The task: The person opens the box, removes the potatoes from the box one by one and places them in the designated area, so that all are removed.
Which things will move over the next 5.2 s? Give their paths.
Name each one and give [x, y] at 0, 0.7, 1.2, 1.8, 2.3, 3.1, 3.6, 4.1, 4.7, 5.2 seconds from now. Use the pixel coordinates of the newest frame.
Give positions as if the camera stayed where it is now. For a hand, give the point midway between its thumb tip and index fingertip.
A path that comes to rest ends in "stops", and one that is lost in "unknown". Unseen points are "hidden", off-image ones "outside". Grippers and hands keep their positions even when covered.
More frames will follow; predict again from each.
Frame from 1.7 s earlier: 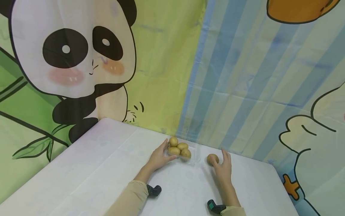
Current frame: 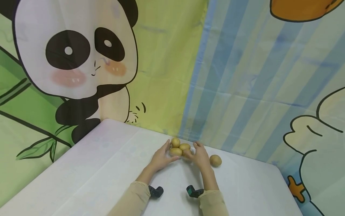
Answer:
round yellow potato: [187, 154] [189, 153] [188, 152] [188, 151] [188, 152] [188, 151] [186, 151] [187, 151] [191, 148] [191, 146]

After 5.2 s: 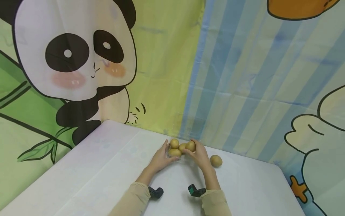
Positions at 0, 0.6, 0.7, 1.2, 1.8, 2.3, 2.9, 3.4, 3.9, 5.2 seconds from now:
round yellow potato: [191, 146] [197, 145] [197, 145] [198, 147] [207, 148] [222, 152] [230, 154] [233, 159] [229, 161] [230, 163]
right hand: [186, 145] [192, 142] [192, 141] [192, 143] [203, 146] [217, 147] [227, 151] [230, 156] [228, 159] [229, 162]

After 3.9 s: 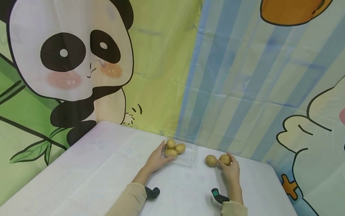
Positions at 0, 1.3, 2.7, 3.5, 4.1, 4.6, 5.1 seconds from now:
right hand: [223, 158] [225, 161] [222, 162] [223, 161] [226, 154] [221, 145] [210, 143]

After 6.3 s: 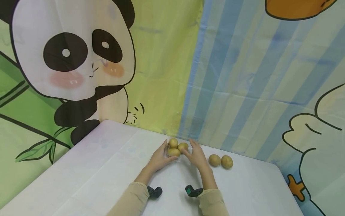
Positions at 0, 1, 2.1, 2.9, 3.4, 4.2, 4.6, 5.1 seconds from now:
oval yellow potato: [183, 148] [182, 147] [183, 150] [185, 150] [187, 148] [190, 146] [189, 147] [193, 147]

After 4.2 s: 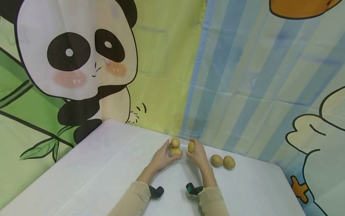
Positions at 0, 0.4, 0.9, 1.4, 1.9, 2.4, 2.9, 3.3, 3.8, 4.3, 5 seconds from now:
oval yellow potato: [191, 146] [191, 147] [195, 147] [201, 147] [208, 147] [216, 148] [230, 151] [237, 155] [242, 160] [242, 163] [241, 165]
right hand: [188, 147] [186, 147] [191, 146] [197, 145] [204, 146] [213, 146] [228, 150] [236, 154] [243, 159] [243, 162] [242, 164]

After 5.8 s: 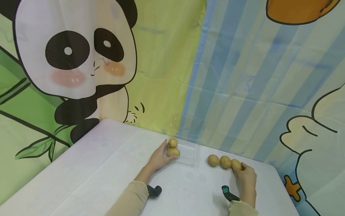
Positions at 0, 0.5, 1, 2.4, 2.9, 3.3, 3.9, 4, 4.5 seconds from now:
right hand: [237, 166] [238, 167] [239, 167] [217, 141] [189, 147] [182, 151] [179, 153] stops

